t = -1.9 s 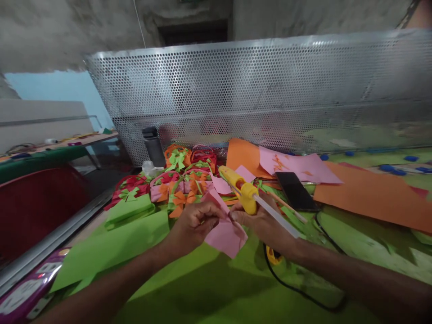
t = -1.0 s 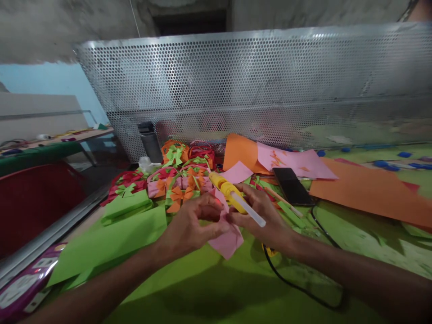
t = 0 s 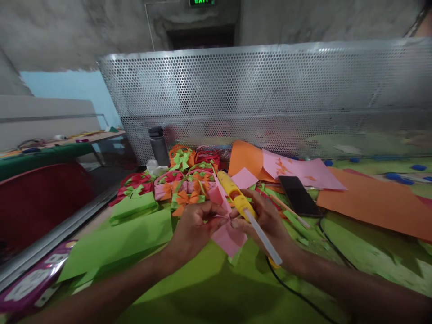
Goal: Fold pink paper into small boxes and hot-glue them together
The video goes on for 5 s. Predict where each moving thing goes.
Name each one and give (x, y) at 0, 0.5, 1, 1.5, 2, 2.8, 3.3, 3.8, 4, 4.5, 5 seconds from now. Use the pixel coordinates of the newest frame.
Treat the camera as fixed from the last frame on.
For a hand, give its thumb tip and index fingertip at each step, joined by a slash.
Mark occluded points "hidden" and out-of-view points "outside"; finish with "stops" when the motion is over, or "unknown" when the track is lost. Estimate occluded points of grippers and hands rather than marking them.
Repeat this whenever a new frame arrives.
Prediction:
yellow hot glue gun: (234, 193) (233, 197) (233, 198) (232, 199) (230, 204) (232, 202) (234, 200) (233, 200) (232, 201) (231, 206) (232, 202)
left hand: (227, 220)/(228, 218) (228, 223)/(230, 219) (231, 223)/(229, 218) (231, 223)/(230, 220) (229, 228)/(230, 227) (229, 221)/(225, 220) (224, 217)/(226, 220) unknown

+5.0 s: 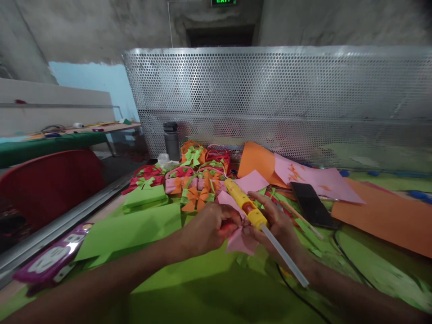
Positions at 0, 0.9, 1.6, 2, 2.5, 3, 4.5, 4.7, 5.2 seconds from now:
yellow hot glue gun: (245, 202) (248, 204) (260, 194) (259, 196) (258, 198) (261, 196) (254, 196) stops
folded pink paper piece: (238, 229) (239, 231) (246, 226) (244, 226) (241, 223) (243, 227) (241, 208) (241, 208) (239, 218)
left hand: (234, 226)/(244, 231) (236, 224)/(241, 234) (242, 226)/(239, 204) (237, 219)/(239, 211) (235, 219)/(239, 212) (240, 217)/(236, 219) (236, 217)/(243, 221) (239, 217)/(244, 221) (236, 214)/(245, 218)
right hand: (247, 227)/(249, 194) (251, 230)/(252, 195) (254, 220)/(264, 187) (252, 224)/(263, 191) (250, 223)/(258, 195) (254, 222)/(262, 192) (253, 223)/(258, 194) (255, 224)/(258, 193) (255, 219)/(259, 191)

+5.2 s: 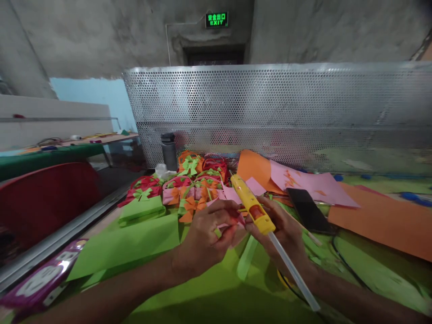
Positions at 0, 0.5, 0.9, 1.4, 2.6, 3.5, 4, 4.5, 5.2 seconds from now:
yellow hot glue gun: (252, 204) (249, 208) (254, 199) (254, 205) (256, 212) (251, 210) (249, 204) (244, 208) (245, 208)
folded pink paper piece: (236, 228) (237, 234) (235, 234) (233, 237) (231, 232) (236, 240) (240, 242) (240, 243) (238, 237)
left hand: (233, 224)/(242, 227) (234, 224)/(241, 227) (227, 212)/(230, 218) (237, 230)/(242, 229) (236, 226)/(240, 232) (241, 222)/(237, 233) (239, 228)/(236, 236) (245, 234)/(239, 246) (241, 228)/(235, 240)
right hand: (252, 228)/(255, 200) (251, 231)/(251, 203) (251, 224)/(258, 197) (250, 230)/(252, 205) (250, 235)/(253, 208) (247, 232)/(254, 199) (246, 228)/(251, 198) (246, 232)/(249, 204) (244, 236)/(248, 204)

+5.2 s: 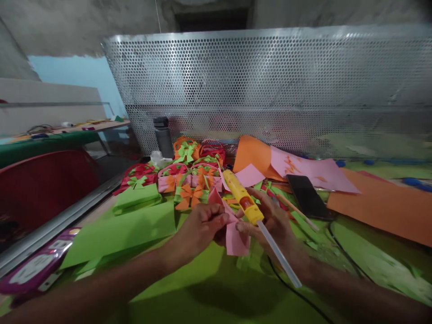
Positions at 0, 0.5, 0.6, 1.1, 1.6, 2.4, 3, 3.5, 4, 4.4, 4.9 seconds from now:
yellow hot glue gun: (242, 196) (236, 210) (236, 211) (235, 208) (242, 202) (238, 208) (236, 215) (243, 215) (246, 217) (247, 220) (244, 221)
folded pink paper piece: (233, 226) (229, 234) (230, 235) (230, 235) (232, 233) (235, 236) (234, 240) (227, 231) (226, 225) (227, 229) (229, 230)
left hand: (236, 217)/(230, 228) (234, 228)/(233, 233) (233, 228)/(232, 236) (232, 234)/(233, 240) (234, 232)/(233, 239) (234, 235)/(232, 235) (227, 231)/(231, 238) (223, 226)/(229, 231) (222, 229)/(236, 227) (223, 230)/(237, 231) (228, 230)/(241, 231)
right hand: (239, 225)/(245, 192) (240, 238)/(237, 203) (241, 238)/(237, 205) (237, 235)/(237, 204) (240, 227)/(242, 193) (239, 235)/(238, 203) (241, 237)/(238, 203) (238, 228)/(240, 195) (239, 230)/(239, 200) (241, 231)/(238, 201) (238, 233)/(240, 197)

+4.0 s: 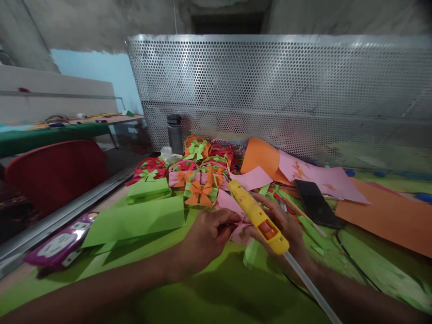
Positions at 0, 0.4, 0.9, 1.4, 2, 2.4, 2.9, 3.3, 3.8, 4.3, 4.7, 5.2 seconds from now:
yellow hot glue gun: (257, 215) (258, 218) (254, 218) (258, 212) (259, 213) (257, 211) (257, 210) (259, 202) (254, 209) (253, 218) (254, 211) (258, 215)
folded pink paper piece: (236, 221) (238, 225) (240, 225) (238, 218) (239, 218) (239, 220) (237, 220) (236, 221) (236, 222) (241, 232) (239, 224) (237, 221)
left hand: (232, 225)/(246, 224) (233, 225)/(247, 228) (240, 225)/(251, 227) (238, 225)/(249, 225) (244, 227)/(251, 229) (237, 224)/(253, 224) (235, 227)/(246, 227) (236, 223)/(245, 227) (237, 227)/(243, 234) (232, 230)/(241, 241) (235, 225)/(244, 230) (237, 225)/(243, 229)
right hand: (249, 227)/(251, 197) (251, 228)/(250, 199) (247, 229)/(251, 196) (247, 226)/(252, 196) (248, 227)/(253, 196) (249, 226)/(253, 195) (247, 228)/(250, 199) (246, 227)/(243, 215) (246, 228)/(248, 207) (250, 231)/(249, 203) (248, 226)/(251, 198) (249, 227)/(252, 198)

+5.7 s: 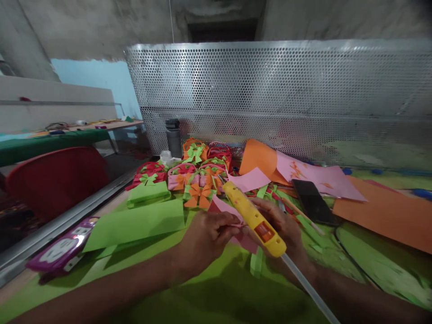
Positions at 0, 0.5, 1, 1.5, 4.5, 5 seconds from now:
yellow hot glue gun: (253, 218) (253, 218) (250, 222) (255, 214) (297, 251) hidden
folded pink paper piece: (237, 227) (238, 228) (238, 232) (236, 222) (233, 208) (232, 208)
left hand: (233, 227)/(244, 229) (230, 226)/(238, 233) (230, 227)/(246, 229) (229, 219)/(237, 223) (224, 226)/(238, 214) (224, 228)/(237, 215)
right hand: (244, 233)/(248, 203) (246, 233)/(248, 205) (246, 229)/(245, 209) (247, 224)/(248, 201) (300, 284)/(303, 278) unknown

